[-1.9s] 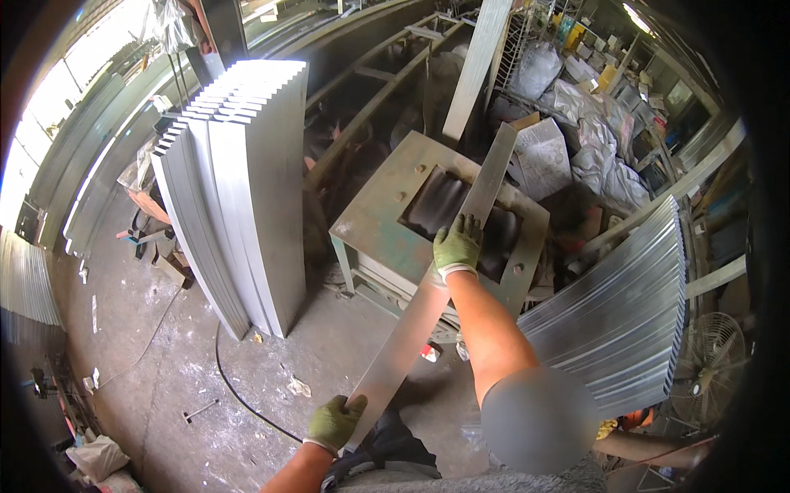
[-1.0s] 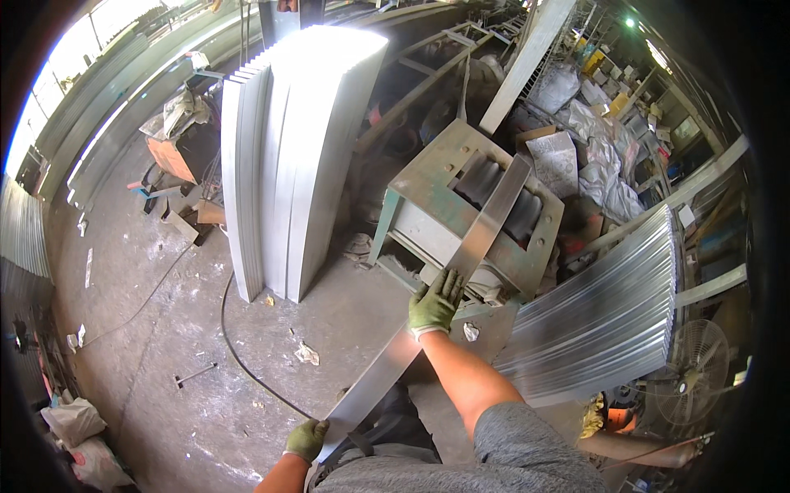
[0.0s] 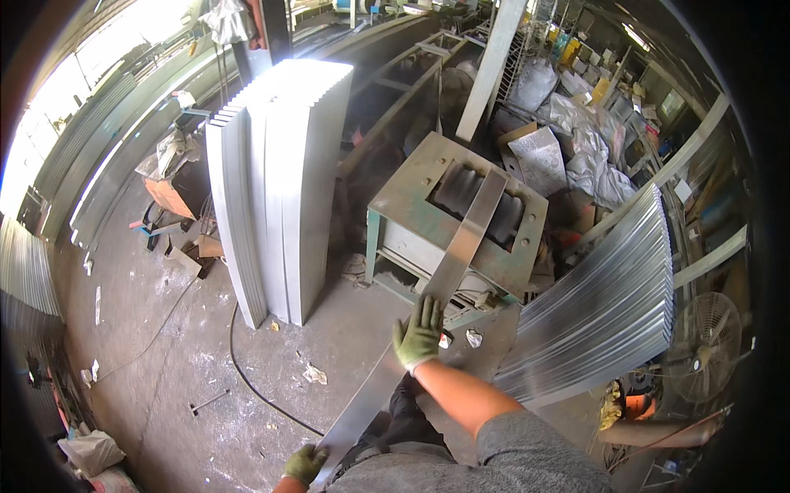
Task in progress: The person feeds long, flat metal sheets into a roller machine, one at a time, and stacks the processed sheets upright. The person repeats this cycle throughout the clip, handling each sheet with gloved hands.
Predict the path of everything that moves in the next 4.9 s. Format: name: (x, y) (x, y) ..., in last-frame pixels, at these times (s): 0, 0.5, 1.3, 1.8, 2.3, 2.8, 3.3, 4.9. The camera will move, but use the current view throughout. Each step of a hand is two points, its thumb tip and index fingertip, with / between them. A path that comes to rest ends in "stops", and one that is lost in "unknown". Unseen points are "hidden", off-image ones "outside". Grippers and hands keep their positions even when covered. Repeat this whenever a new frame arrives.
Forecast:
long flat metal strip: (417, 328) (475, 225) (493, 181) (492, 188) (491, 189) (493, 183) (485, 201) (406, 346)
left hand: (327, 452)/(318, 454) (415, 334)/(394, 340) (457, 267)/(434, 277) (466, 259)/(446, 270) (455, 273)/(434, 284) (455, 271)/(432, 281) (449, 290)/(425, 301) (314, 469)/(308, 472)
right hand: (396, 323)/(423, 298) (445, 262)/(456, 245) (468, 219)/(470, 215) (475, 216)/(477, 211) (466, 229)/(468, 220) (465, 227)/(468, 220) (465, 210)/(468, 208) (350, 424)/(343, 409)

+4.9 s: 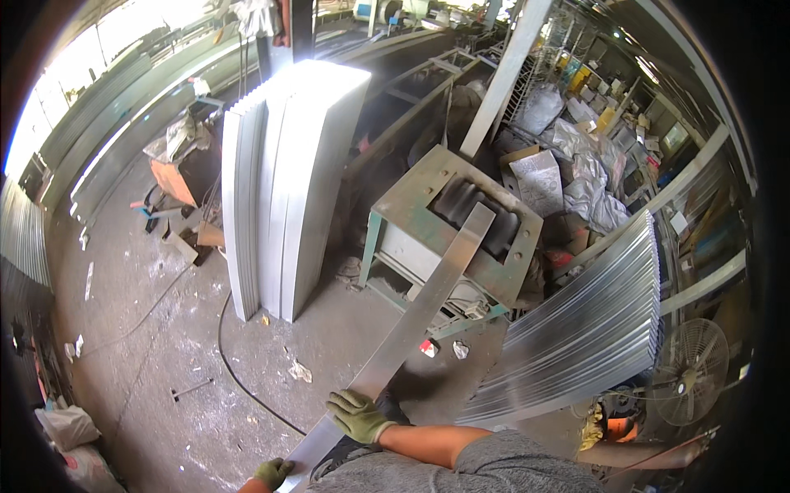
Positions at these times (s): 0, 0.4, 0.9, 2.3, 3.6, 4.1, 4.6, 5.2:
long flat metal strip: (395, 349) (443, 273) (446, 265) (446, 254) (464, 227) (406, 330) (437, 277) (453, 263)
left hand: (293, 463)/(286, 467) (359, 386)/(355, 382) (353, 400)/(352, 381) (351, 375)/(340, 376) (380, 349)/(367, 352) (294, 456)/(288, 450) (335, 407)/(326, 400) (389, 353)/(373, 365)
right hand: (334, 419)/(328, 404) (404, 297)/(415, 303) (393, 294)/(405, 305) (394, 298)/(398, 286) (460, 294)/(469, 282) (375, 354)/(380, 349) (415, 276)/(419, 277) (444, 230)/(450, 241)

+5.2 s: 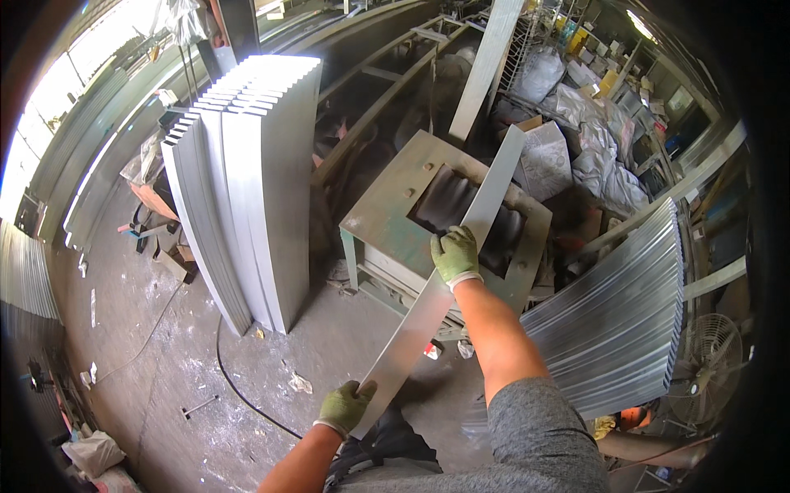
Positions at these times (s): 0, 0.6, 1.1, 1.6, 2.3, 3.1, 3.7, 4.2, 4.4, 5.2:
long flat metal strip: (444, 279) (413, 335) (385, 375) (391, 358) (481, 212) (484, 206) (480, 226) (469, 242) (481, 216) (462, 244)
left hand: (374, 386)/(360, 395) (322, 441)/(320, 444) (294, 475)/(294, 479) (296, 471)/(293, 472) (425, 309)/(405, 312) (428, 322)/(405, 326) (437, 316)/(417, 323) (410, 355)/(391, 359) (433, 312)/(410, 318) (388, 385)/(366, 390)
right hand: (433, 238)/(442, 248) (383, 321)/(392, 326) (339, 387)/(351, 390) (345, 382)/(352, 376) (443, 273)/(447, 259) (438, 246)/(440, 237) (443, 248)/(443, 242) (419, 291)/(419, 284) (440, 248)/(442, 243) (431, 262)/(431, 253)

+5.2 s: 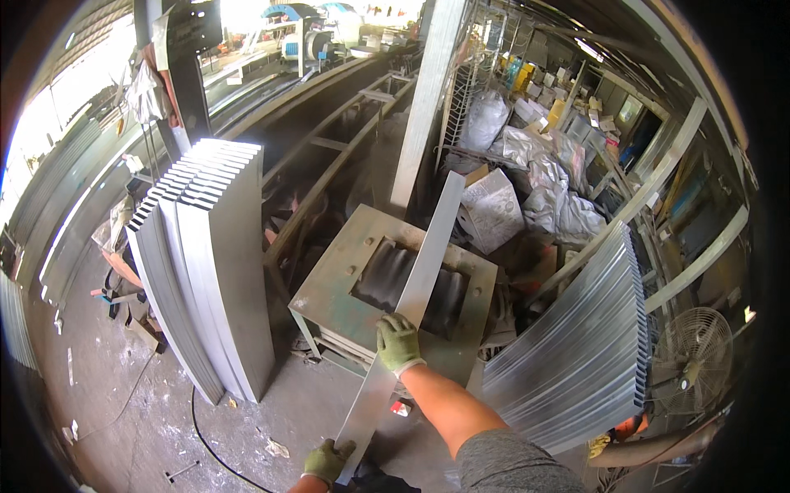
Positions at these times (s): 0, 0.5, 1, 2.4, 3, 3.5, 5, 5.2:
long flat metal strip: (409, 311) (398, 354) (371, 405) (323, 420) (257, 447) (341, 445) (382, 383) (372, 405)
left hand: (354, 446)/(335, 452) (344, 471)/(330, 474) outside outside outside outside outside outside
right hand: (380, 331)/(379, 323) (373, 363)/(372, 357) (345, 419)/(344, 414) (336, 399)/(336, 387) (264, 461)/(259, 438) (313, 469)/(297, 458) (378, 388)/(366, 385) (362, 417)/(355, 413)

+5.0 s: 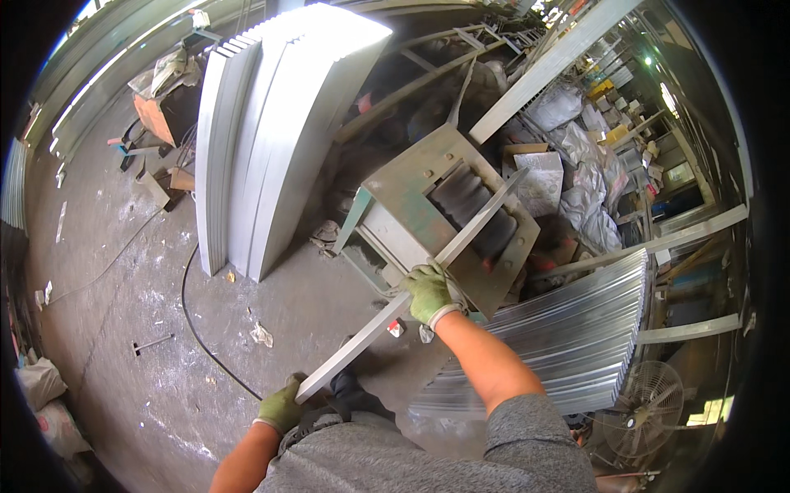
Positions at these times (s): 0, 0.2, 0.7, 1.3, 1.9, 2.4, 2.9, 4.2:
long flat metal strip: (417, 290) (398, 309) (383, 323) (439, 266) (436, 272) (399, 313) (363, 341) (370, 325)
left hand: (307, 399)/(299, 391) (288, 417)/(282, 411) (269, 424)/(264, 417) (352, 361)/(335, 356) (356, 344)/(344, 352) (309, 381)/(305, 385) (261, 421)/(258, 423) (247, 415)/(247, 417)
right hand: (411, 294)/(400, 287) (387, 318)/(380, 313) (369, 335)/(363, 328) (418, 255)/(421, 252) (426, 250)/(430, 250) (383, 294)/(388, 291) (323, 350)/(330, 345) (318, 365)/(317, 350)

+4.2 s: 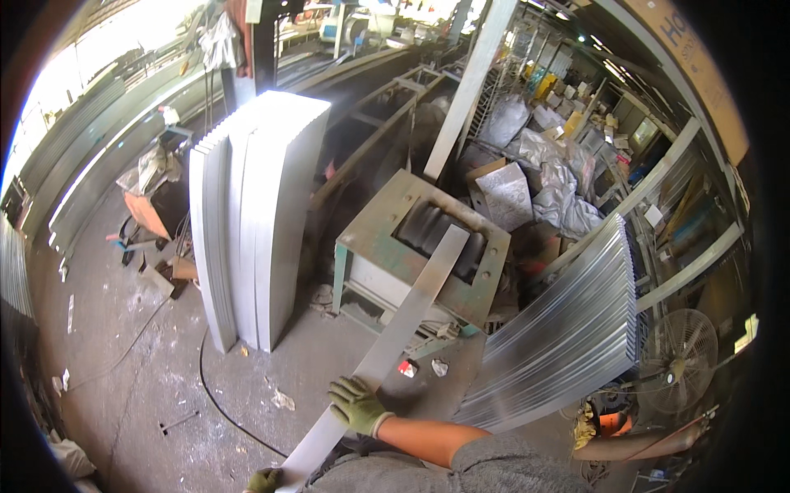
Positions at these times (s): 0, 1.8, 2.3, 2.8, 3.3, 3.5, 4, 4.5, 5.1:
long flat metal strip: (377, 365) (372, 366) (420, 299) (405, 322) (423, 293) (421, 299) (400, 338) (367, 390) (421, 310)
left hand: (279, 469)/(279, 473) (304, 475)/(298, 465) (355, 411)/(350, 401) (319, 456)/(311, 445) (370, 388)/(352, 394) (365, 392)/(352, 400) (337, 430)/(328, 428) (294, 488)/(289, 491) (372, 389)/(359, 398)
right hand: (334, 407)/(331, 394) (326, 393)/(342, 399) (388, 303)/(404, 312) (347, 380)/(354, 379) (388, 289)/(396, 294) (388, 293)/(399, 301) (361, 338)/(376, 346) (310, 413)/(323, 417) (394, 292)/(408, 297)

